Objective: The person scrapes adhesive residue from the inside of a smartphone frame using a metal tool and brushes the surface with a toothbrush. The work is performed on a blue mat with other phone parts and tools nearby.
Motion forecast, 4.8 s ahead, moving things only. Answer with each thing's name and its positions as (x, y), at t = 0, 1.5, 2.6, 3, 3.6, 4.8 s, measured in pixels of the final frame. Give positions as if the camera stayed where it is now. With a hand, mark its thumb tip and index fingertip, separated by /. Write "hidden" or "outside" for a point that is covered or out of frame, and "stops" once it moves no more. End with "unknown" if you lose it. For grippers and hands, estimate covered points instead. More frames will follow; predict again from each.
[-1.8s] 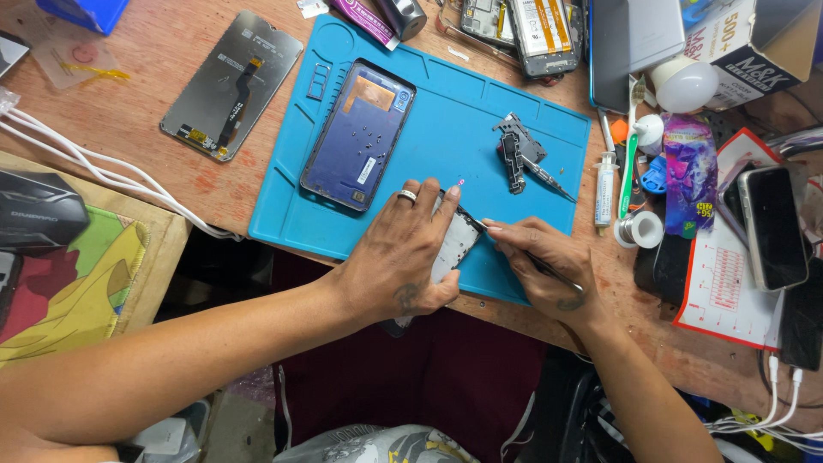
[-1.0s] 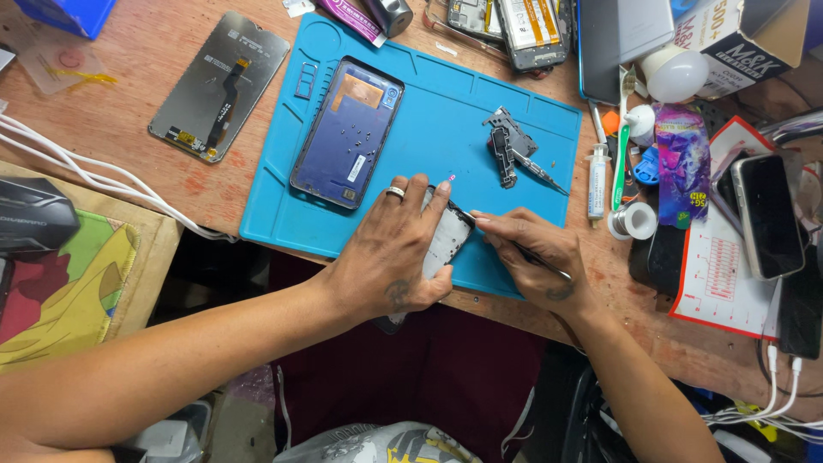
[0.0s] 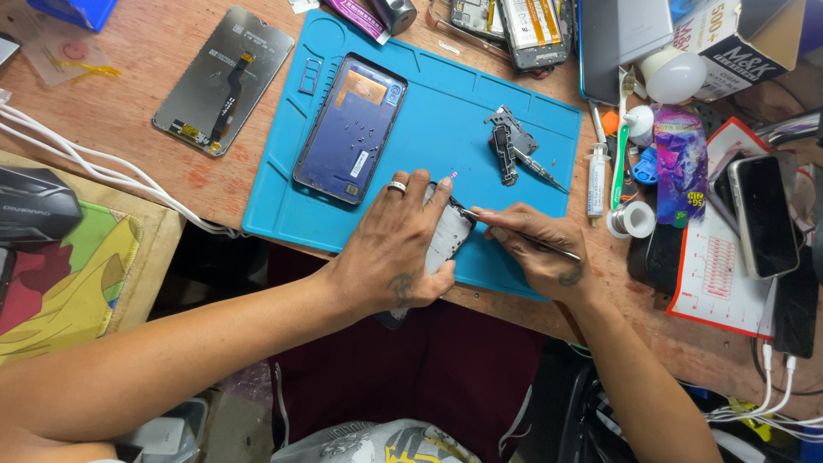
grey smartphone frame: (427, 255) (421, 247) (417, 250) (413, 240) (409, 240) (405, 247)
metal tweezers: (525, 237) (527, 254) (512, 220) stops
green and white toothbrush: (621, 138) (621, 138) (621, 138) (621, 133) (581, 187) (500, 241)
left hand: (442, 267)/(438, 181) (441, 283)/(418, 212) (428, 212)/(416, 191) (421, 214)/(405, 184) (420, 209)/(408, 168) (419, 210)/(410, 178)
right hand: (495, 239)/(481, 213) (495, 240)/(488, 227) (579, 185)/(589, 193) (618, 162)/(630, 141) (594, 202)/(597, 186) (520, 268)/(500, 229)

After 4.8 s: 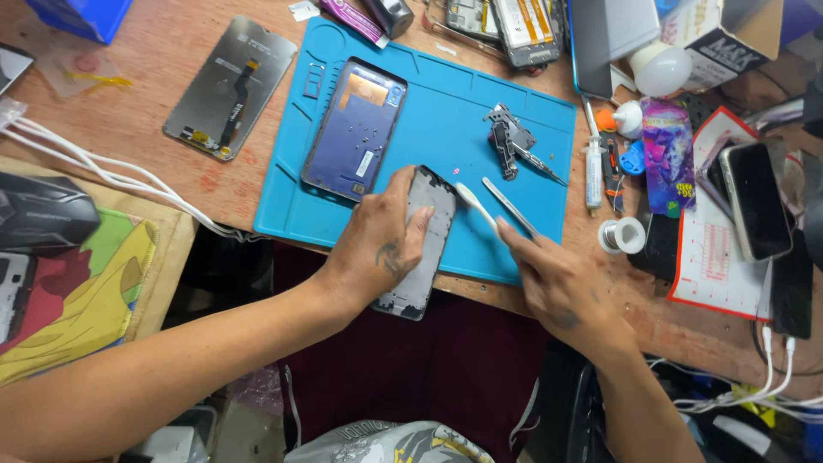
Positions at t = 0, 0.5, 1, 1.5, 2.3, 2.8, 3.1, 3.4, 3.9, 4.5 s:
grey smartphone frame: (415, 243) (413, 244) (418, 241) (416, 218) (423, 212) (419, 213) (423, 209) (429, 189) (440, 241) (438, 249)
metal tweezers: (513, 211) (513, 211) (513, 211) (513, 211) (513, 211) (513, 211) (513, 211) (517, 216) (569, 233) (539, 259)
green and white toothbrush: (507, 235) (494, 299) (481, 334) (474, 281) (520, 323) (599, 266) (589, 192) (571, 189) stops
left hand: (428, 207)/(418, 176) (428, 206)/(417, 176) (428, 207)/(418, 173) (415, 181)/(401, 149) (417, 181)/(402, 144) (414, 180)/(401, 145) (420, 202)/(397, 133) (425, 190)/(395, 113) (443, 216)/(442, 159) (450, 282)/(441, 197)
right hand: (527, 262)/(506, 224) (513, 322)/(487, 279) (492, 352)/(469, 306) (488, 320)/(474, 274) (520, 351)/(507, 303) (603, 294)/(607, 259) (590, 228)/(596, 197) (528, 235)/(537, 213) (539, 238)/(550, 233) (515, 246)/(520, 233)

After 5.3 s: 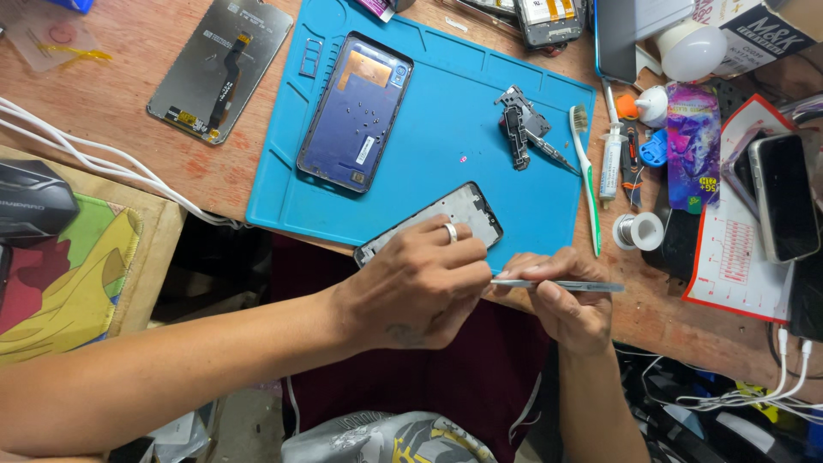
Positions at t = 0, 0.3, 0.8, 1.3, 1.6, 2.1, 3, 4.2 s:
metal tweezers: (557, 284) (614, 268) (539, 249) (537, 253) (530, 254) (543, 243) (528, 254) (512, 245)
left hand: (479, 284)/(470, 285) (484, 310)/(461, 311) (466, 295)/(472, 253) (455, 280)/(458, 215) stops
right hand: (549, 289)/(535, 280) (601, 266)/(587, 260) (511, 228)/(509, 210) (509, 230)/(504, 215) (505, 228)/(503, 216) (513, 223)/(507, 209) (515, 235)/(503, 217) (492, 230)/(488, 209)

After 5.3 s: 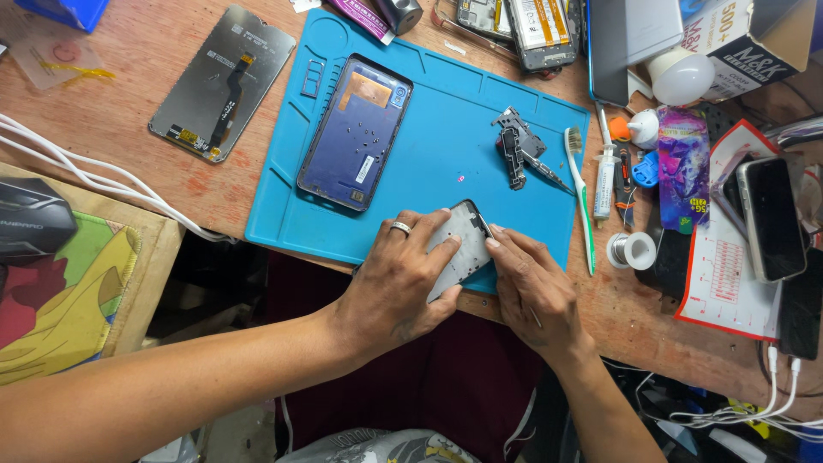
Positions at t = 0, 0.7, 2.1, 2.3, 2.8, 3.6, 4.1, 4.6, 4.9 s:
grey smartphone frame: (431, 260) (432, 260) (432, 260) (429, 264) (441, 260) (447, 249) (444, 248) (452, 230) (450, 225)
metal tweezers: (512, 274) (510, 259) (532, 244) (541, 262) (558, 292) (552, 309) (553, 267) (573, 291) (560, 264)
left hand: (452, 292)/(452, 238) (452, 294)/(453, 239) (447, 293)/(458, 221) (445, 302)/(466, 232) (443, 299)/(483, 250) (439, 292)/(484, 250) (435, 299)/(472, 274) (438, 262)/(480, 220) (436, 259)/(472, 229)
right hand: (496, 263)/(490, 238) (491, 246)/(486, 222) (511, 232)/(497, 215) (522, 249)/(508, 231) (540, 275)/(532, 257) (543, 289)/(536, 275) (540, 262)/(527, 249) (555, 277)/(546, 261) (546, 257)/(534, 241)

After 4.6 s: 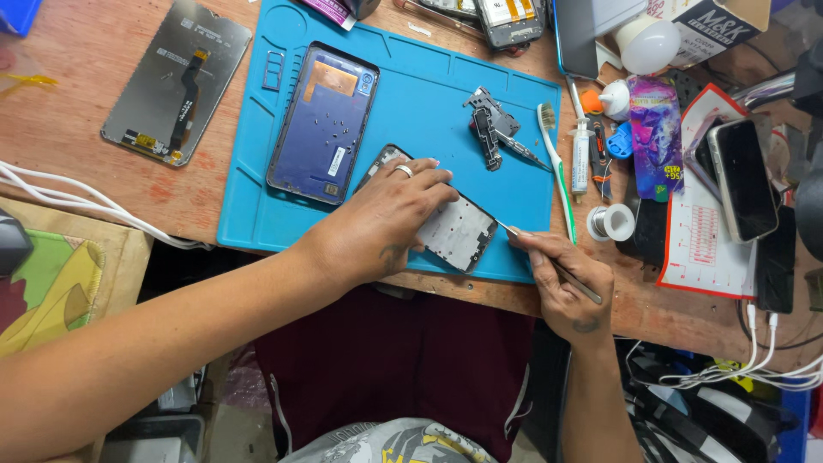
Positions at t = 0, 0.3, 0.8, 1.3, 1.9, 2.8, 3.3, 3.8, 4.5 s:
metal tweezers: (550, 262) (536, 237) (531, 258) (522, 257) (516, 298) (505, 280) (501, 275) (504, 267) (489, 257)
left hand: (416, 245)/(454, 199) (413, 241)/(447, 208) (419, 236)/(425, 153) (448, 248)/(436, 166) (442, 255)/(418, 163) (443, 255)/(412, 164) stops
right hand: (532, 250)/(522, 235) (522, 231)/(509, 215) (516, 244)/(507, 227) (508, 249)/(505, 222) (508, 279)/(498, 264) (496, 271)/(491, 252) (492, 263)/(486, 246) (489, 247)/(479, 233) (480, 259)/(471, 231)

